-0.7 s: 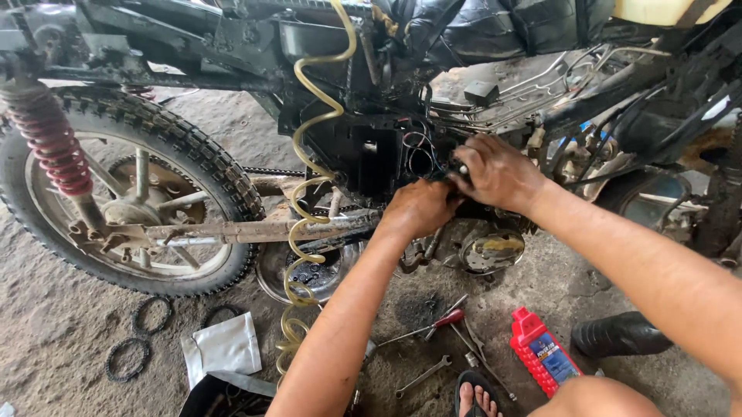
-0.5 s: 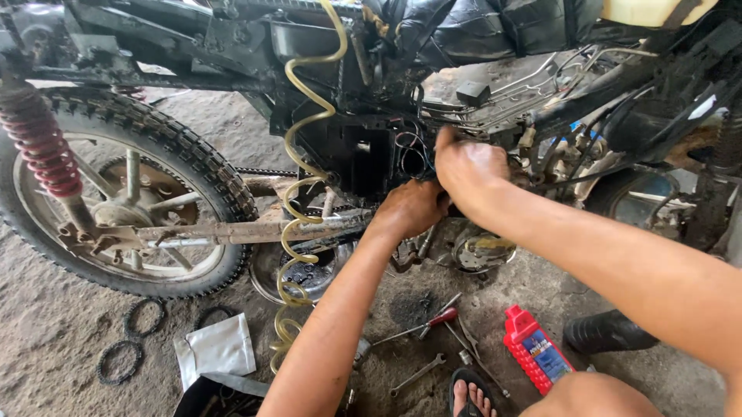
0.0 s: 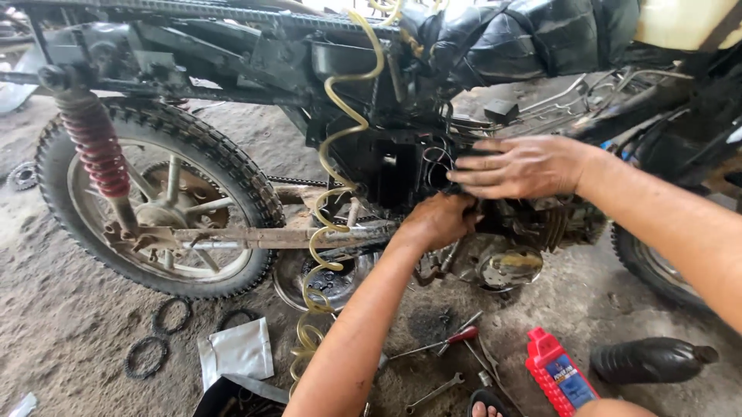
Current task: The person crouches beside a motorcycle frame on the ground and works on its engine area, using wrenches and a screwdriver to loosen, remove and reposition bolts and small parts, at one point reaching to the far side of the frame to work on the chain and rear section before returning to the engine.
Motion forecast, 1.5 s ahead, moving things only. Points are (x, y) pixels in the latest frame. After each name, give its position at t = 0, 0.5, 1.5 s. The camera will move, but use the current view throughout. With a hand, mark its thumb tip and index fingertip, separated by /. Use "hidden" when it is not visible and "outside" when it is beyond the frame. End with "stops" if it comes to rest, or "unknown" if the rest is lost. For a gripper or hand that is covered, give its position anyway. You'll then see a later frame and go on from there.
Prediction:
right hand: (500, 176)/(466, 185) (480, 198)/(476, 186) (485, 178)/(487, 149)

